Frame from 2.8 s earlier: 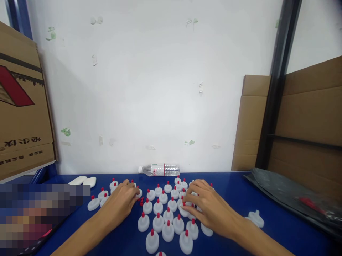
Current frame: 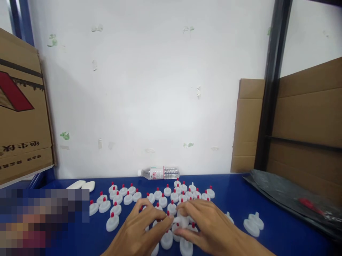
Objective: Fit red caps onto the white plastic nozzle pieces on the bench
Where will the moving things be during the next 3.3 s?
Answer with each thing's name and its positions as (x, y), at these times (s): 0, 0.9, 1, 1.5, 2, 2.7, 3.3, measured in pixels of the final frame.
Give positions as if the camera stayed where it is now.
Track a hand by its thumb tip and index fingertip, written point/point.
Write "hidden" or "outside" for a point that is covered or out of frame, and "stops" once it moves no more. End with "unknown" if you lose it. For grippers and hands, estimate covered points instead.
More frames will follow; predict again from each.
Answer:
white plastic nozzle piece: (182, 223) (175, 228) (173, 228) (176, 214) (216, 179) (208, 194) (208, 194)
white plastic nozzle piece: (229, 219) (229, 219) (229, 219) (229, 219) (229, 219) (226, 220) (200, 193)
left hand: (155, 219)/(172, 221) (169, 232)/(164, 249) (167, 229)/(164, 247) (166, 220)/(165, 233) (137, 198)/(139, 206) (137, 209)/(140, 213) (138, 206)/(140, 210)
right hand: (176, 234)/(181, 218) (175, 244)/(176, 227) (175, 241)/(175, 226) (180, 221)/(173, 216) (211, 178)/(212, 179) (235, 230)/(225, 217) (201, 198)/(197, 192)

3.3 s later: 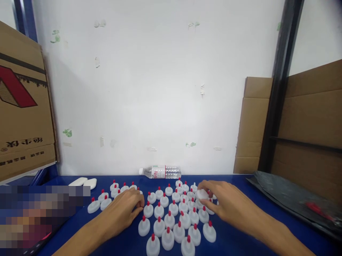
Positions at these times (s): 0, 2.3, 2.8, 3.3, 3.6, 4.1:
white plastic nozzle piece: (203, 194) (222, 205) stops
white plastic nozzle piece: hidden (183, 210) (224, 176) (223, 195) stops
white plastic nozzle piece: (261, 226) (261, 226) (261, 226) (261, 226) (257, 227) (241, 217)
left hand: (140, 204)/(141, 209) (162, 212)/(166, 219) (141, 198)/(143, 204) (139, 203)/(144, 201) (139, 201)/(142, 205) (137, 198)/(140, 202)
right hand: (204, 199)/(200, 193) (188, 217)/(180, 210) (221, 175)/(220, 177) (230, 187)/(232, 188) (263, 238)/(246, 222) (246, 217)/(229, 210)

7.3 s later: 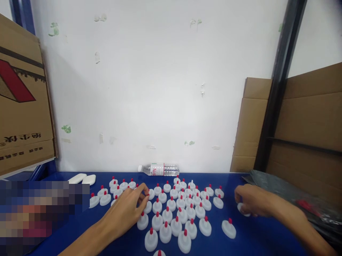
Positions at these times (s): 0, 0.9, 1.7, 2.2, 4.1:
white plastic nozzle piece: (243, 209) (194, 194) (182, 223) (181, 228) (234, 222)
clear bag of red caps: (310, 208) (310, 208) (310, 208) (310, 208) (280, 189)
small red cap: (147, 193) (149, 190) (171, 218) (171, 229) (236, 214)
left hand: (149, 196)/(149, 198) (149, 190)/(150, 194) (170, 222)/(173, 219) (165, 226)/(170, 238) (154, 205)/(156, 217)
right hand: (247, 209)/(240, 206) (192, 199)/(190, 189) (180, 234)/(176, 214) (180, 247)/(177, 218) (275, 165)/(279, 171)

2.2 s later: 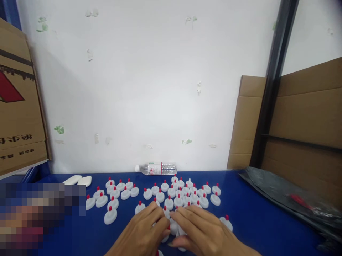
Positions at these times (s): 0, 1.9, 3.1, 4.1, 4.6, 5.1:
white plastic nozzle piece: (177, 228) (230, 219) stops
clear bag of red caps: (303, 202) (274, 184) (227, 183) (222, 174) stops
small red cap: (169, 228) (231, 211) stops
left hand: (162, 225)/(167, 237) (150, 205)/(153, 217) (153, 209)/(157, 221) (156, 213)/(160, 223) (156, 214)/(160, 225) (157, 215)/(160, 227)
right hand: (177, 246)/(173, 217) (269, 161)/(273, 167) (218, 168)/(223, 182) (230, 169)/(223, 168) (230, 171)/(222, 167) (227, 176)/(215, 167)

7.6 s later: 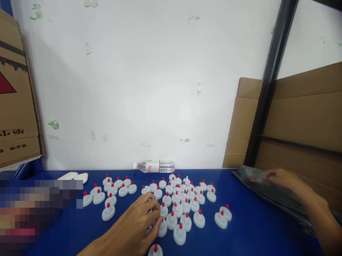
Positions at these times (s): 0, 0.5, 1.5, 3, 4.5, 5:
white plastic nozzle piece: (186, 181) (186, 181) (186, 181) (159, 209) (179, 180) (190, 177)
clear bag of red caps: (270, 180) (273, 189) stops
left hand: (159, 217)/(162, 229) (159, 216)/(162, 229) (151, 206)/(152, 217) (168, 214)/(169, 200) (144, 192)/(152, 184) (114, 175)/(118, 168)
right hand: (265, 162)/(267, 167) (290, 164)/(288, 165) (183, 175)/(186, 176) (162, 209)/(161, 207) (180, 183)/(178, 177) (187, 172)/(190, 173)

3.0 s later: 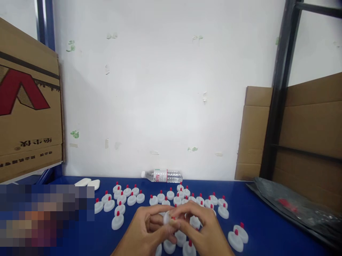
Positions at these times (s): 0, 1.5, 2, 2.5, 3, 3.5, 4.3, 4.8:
white plastic nozzle piece: (223, 213) (223, 213) (223, 213) (223, 213) (222, 216) (221, 219) (220, 222) (220, 222)
white plastic nozzle piece: (223, 203) (223, 203) (223, 203) (220, 203) (217, 205) (216, 207) stops
white plastic nozzle piece: (168, 220) (188, 190) (200, 188) (198, 191) stops
white plastic nozzle piece: (118, 222) (118, 222) (118, 222) (118, 222) (118, 222) (117, 224) (125, 237) (125, 237)
bunch of red-capped white nozzles: (121, 199) (121, 199) (121, 199) (130, 196) (128, 197) (135, 199) (141, 204) (141, 204)
left hand: (178, 226)/(178, 212) (153, 201)/(161, 193) (125, 182)/(128, 176) (122, 189)/(126, 188) (119, 179)/(127, 176) (129, 185)/(135, 182) (124, 185)/(126, 188) (125, 190)/(128, 192)
right hand: (172, 220)/(170, 218) (189, 194)/(187, 187) (196, 183)/(199, 183) (213, 172)/(200, 174) (216, 171)/(200, 175) (209, 176)/(193, 181) (208, 187)/(211, 189) (209, 193)/(213, 192)

